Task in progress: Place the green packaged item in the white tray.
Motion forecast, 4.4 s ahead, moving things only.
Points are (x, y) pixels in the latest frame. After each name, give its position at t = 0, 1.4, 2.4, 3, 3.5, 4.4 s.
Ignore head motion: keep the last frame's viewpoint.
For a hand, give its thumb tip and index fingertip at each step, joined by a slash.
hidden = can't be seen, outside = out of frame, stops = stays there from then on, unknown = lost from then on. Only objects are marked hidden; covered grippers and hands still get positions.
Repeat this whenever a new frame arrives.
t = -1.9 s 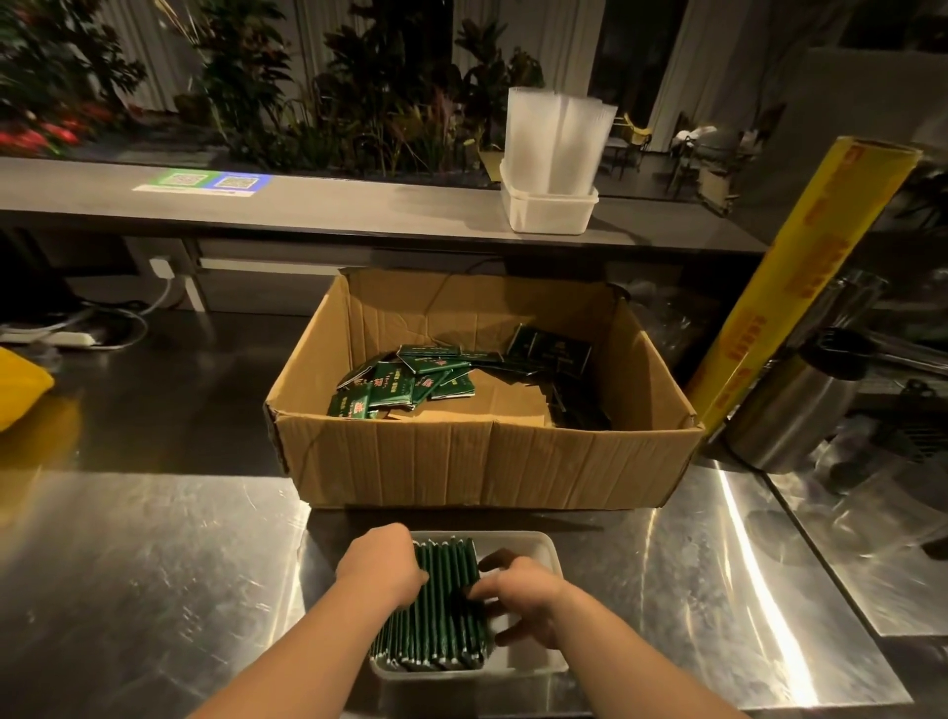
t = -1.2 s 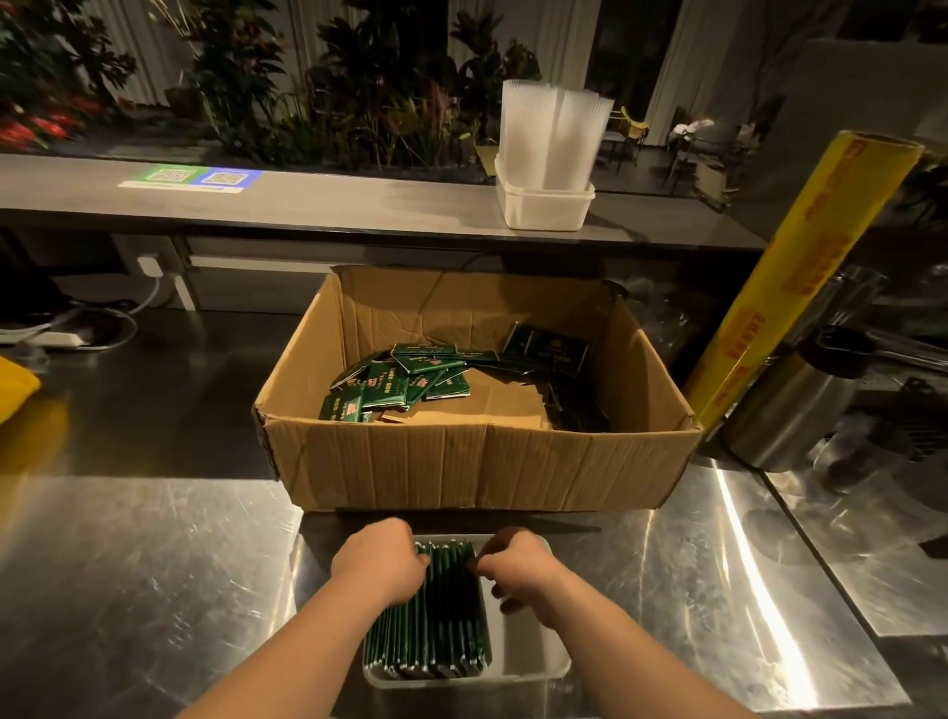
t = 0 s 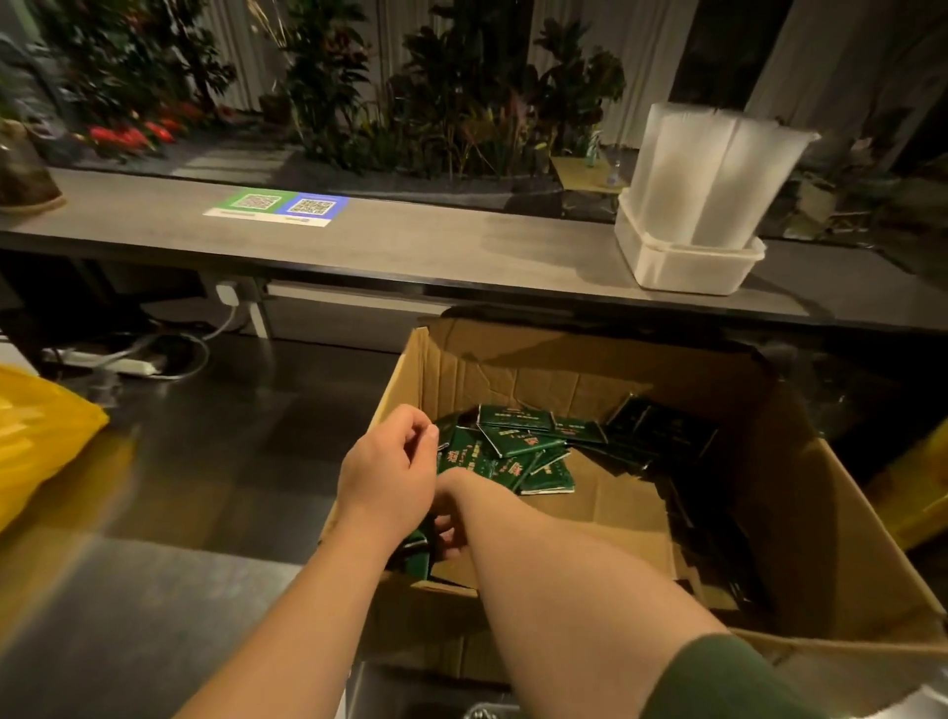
stack of green packets: (422, 543) (473, 474) (492, 473) (478, 476) (468, 504) (427, 495)
left hand: (430, 425)/(433, 439) (441, 451)/(445, 435) (446, 466)/(461, 452) (439, 463)/(443, 450) (475, 482)/(481, 472) (441, 455)/(432, 430)
right hand: (417, 512)/(424, 527) (512, 474)/(510, 463) (538, 452)/(542, 431) (513, 439)/(497, 463) (485, 483)/(484, 456) (510, 450)/(507, 445)

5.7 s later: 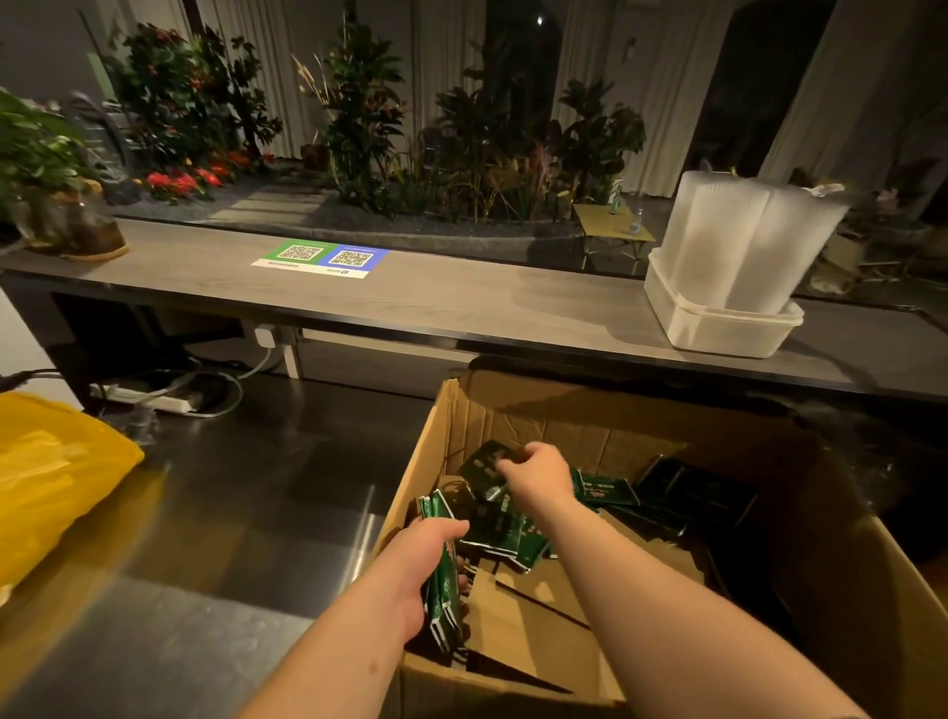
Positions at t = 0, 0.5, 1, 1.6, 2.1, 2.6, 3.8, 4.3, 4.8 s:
stack of green packets: (440, 575) (464, 577) (449, 559) (448, 557) (455, 550) (453, 543) (444, 547) (450, 541) (451, 543)
left hand: (472, 530)/(460, 534) (497, 527)/(505, 549) (478, 538)/(465, 515) (472, 510)/(476, 528) (477, 516)/(491, 523) (477, 511)/(483, 515) (476, 518)/(469, 513) (477, 512)/(481, 514) (483, 518)/(474, 512)
right hand: (498, 460)/(506, 461) (553, 550)/(543, 543) (499, 552)/(502, 505) (537, 516)/(530, 504) (510, 515)/(501, 515) (532, 581)/(525, 529) (523, 511)/(521, 510) (537, 503)/(530, 495) (584, 534)/(593, 532)

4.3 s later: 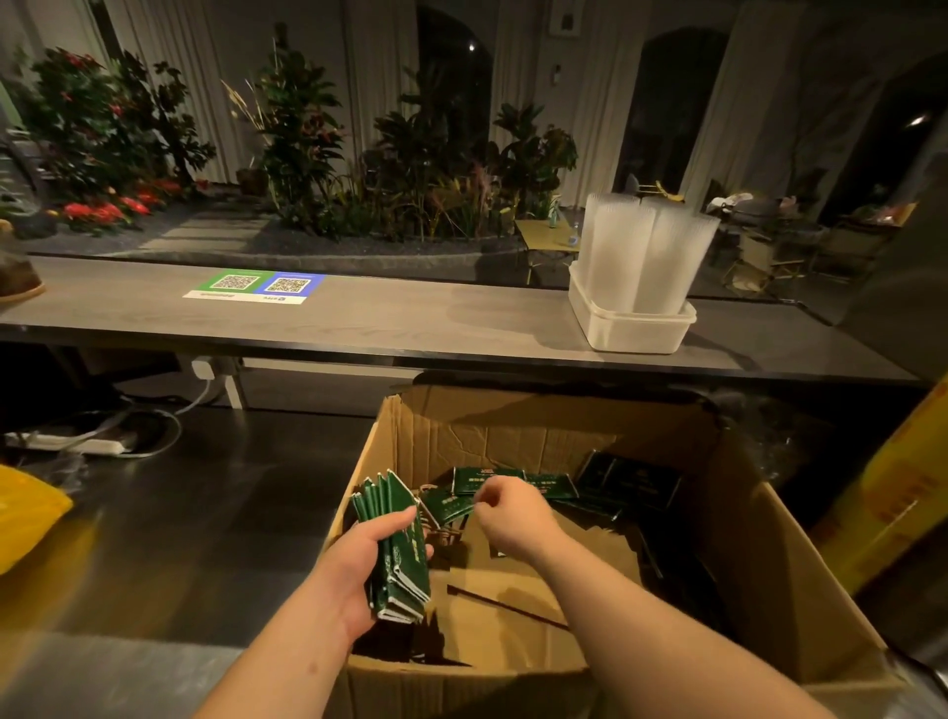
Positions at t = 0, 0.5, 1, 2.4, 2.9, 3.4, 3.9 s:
stack of green packets: (394, 549) (396, 550) (394, 550) (446, 517) outside outside outside
left hand: (417, 517)/(424, 520) (423, 522)/(418, 520) (422, 522)/(420, 521) (477, 502)/(474, 494) outside/(604, 662) outside outside
right hand: (478, 504)/(472, 498) (528, 530)/(537, 527) (545, 575)/(557, 584) (481, 495)/(470, 480) (644, 716)/(625, 708) outside outside

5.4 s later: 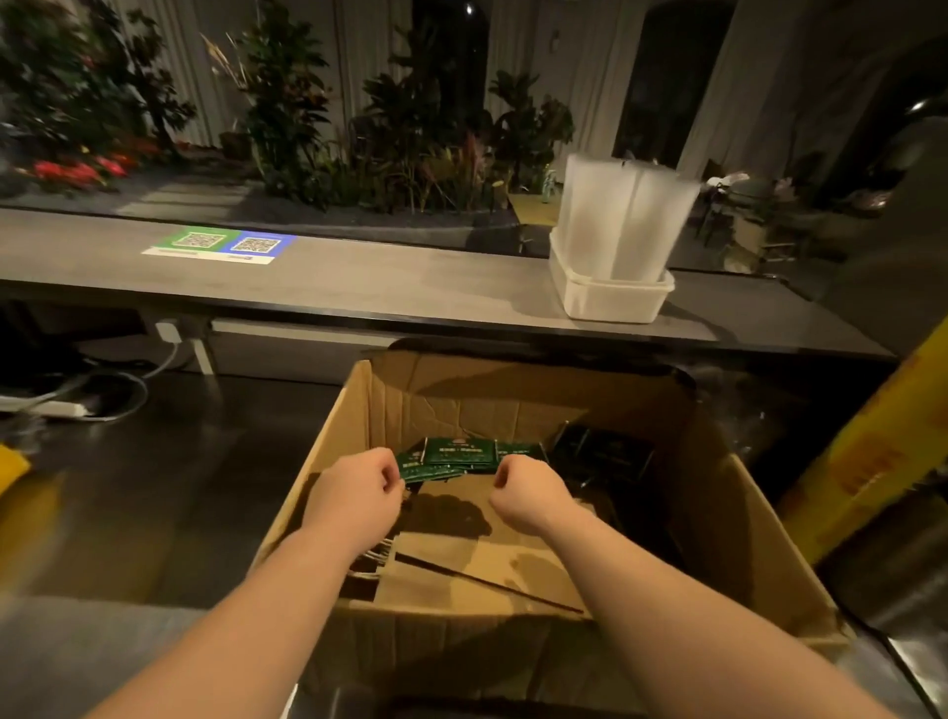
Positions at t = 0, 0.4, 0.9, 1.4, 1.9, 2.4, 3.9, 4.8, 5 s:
stack of green packets: (456, 457) (422, 465) (420, 451) (399, 561) (409, 566) (408, 562) (502, 547) outside outside
left hand: (406, 478)/(408, 478) (391, 479)/(392, 483) (366, 431)/(359, 440) (408, 515)/(417, 512) (395, 553)/(416, 518) (392, 552)/(415, 513) (490, 510)/(498, 505) outside outside
right hand: (495, 493)/(493, 483) (440, 481)/(440, 439) (461, 462)/(439, 433) (435, 559)/(394, 516) (501, 512)/(525, 523) (514, 504)/(513, 507) (515, 539)/(528, 502) outside outside

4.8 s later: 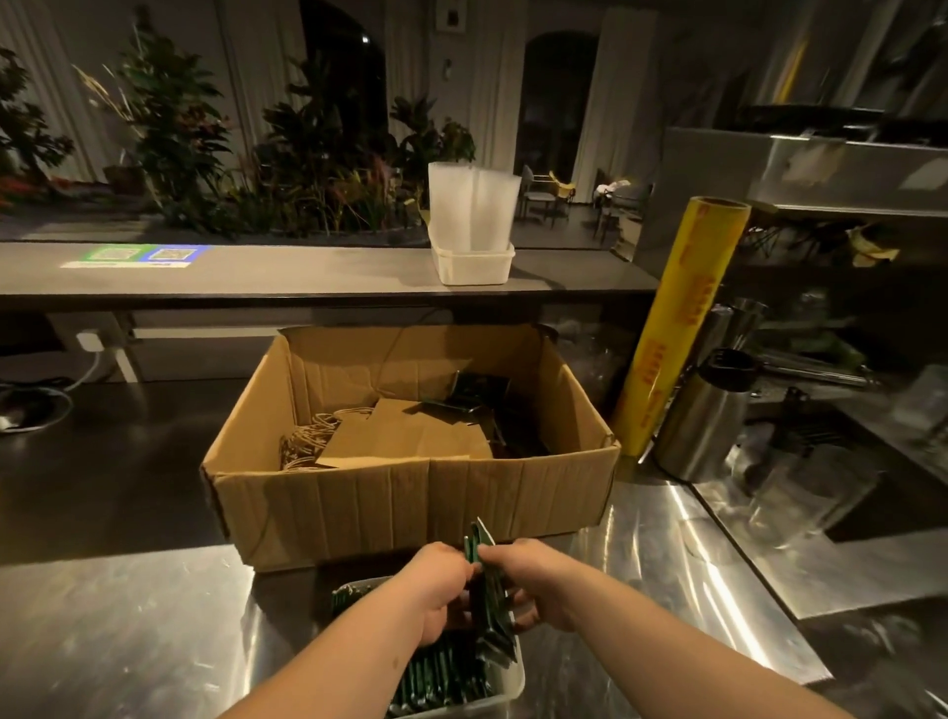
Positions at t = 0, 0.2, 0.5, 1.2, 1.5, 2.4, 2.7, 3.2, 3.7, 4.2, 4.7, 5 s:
stack of green packets: (489, 596) (487, 607) (481, 624) (483, 633) (487, 630) (486, 620) (473, 584) hidden hidden hidden hidden hidden
stack of green packets: (452, 405) (452, 405) (452, 405) (452, 405) (452, 405) (452, 405) (452, 405) (452, 405) (432, 378) (383, 376) (374, 401) (357, 416)
left hand: (473, 571)/(477, 560) (467, 582)/(466, 565) (465, 598)/(461, 578) (464, 600)/(462, 586) (471, 567)/(477, 553) (471, 581)/(477, 564) (442, 412)/(445, 409) (392, 407)/(392, 409) (391, 404)/(389, 405) (378, 397)/(351, 375) (358, 399)/(364, 393) (363, 404)/(361, 403)
right hand: (476, 548)/(470, 578) (470, 571)/(472, 591) (474, 606)/(485, 607) (483, 602)/(496, 594) (491, 593)/(497, 594) (483, 600)/(501, 604) (451, 420)/(460, 429) (451, 421)/(472, 382) (452, 378)/(449, 368) (393, 379)/(390, 367) (399, 391)/(395, 394) (361, 407)/(369, 423)

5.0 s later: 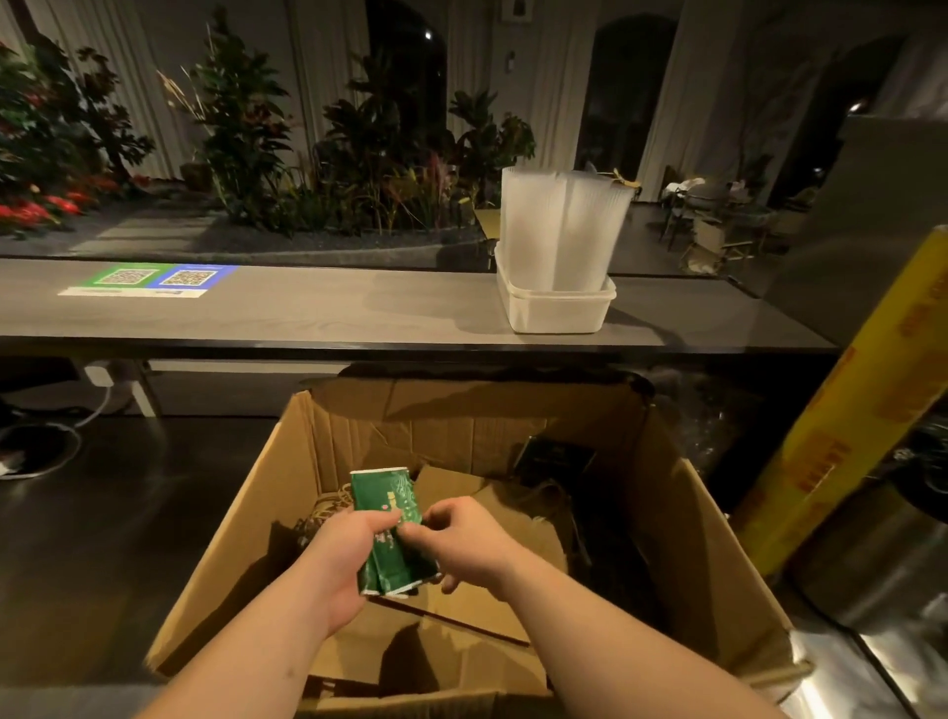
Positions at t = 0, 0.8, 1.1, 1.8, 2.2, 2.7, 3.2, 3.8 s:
stack of green packets: (391, 531) (389, 533) (377, 532) (390, 525) (388, 520) (377, 514) (398, 533) (395, 528)
left hand: (400, 519)/(399, 508) (398, 487)/(419, 506) (382, 467)/(400, 503) (403, 494)/(418, 499) (386, 471)/(421, 491) (374, 473)/(400, 478) (384, 466)/(431, 490) (393, 483)/(430, 494)
right hand: (397, 522)/(407, 538) (560, 453)/(556, 450) (458, 477)/(444, 468) (540, 498)/(560, 476) (578, 503)/(578, 487) (489, 466)/(484, 465) (422, 463)/(417, 463) (586, 559)/(602, 530)

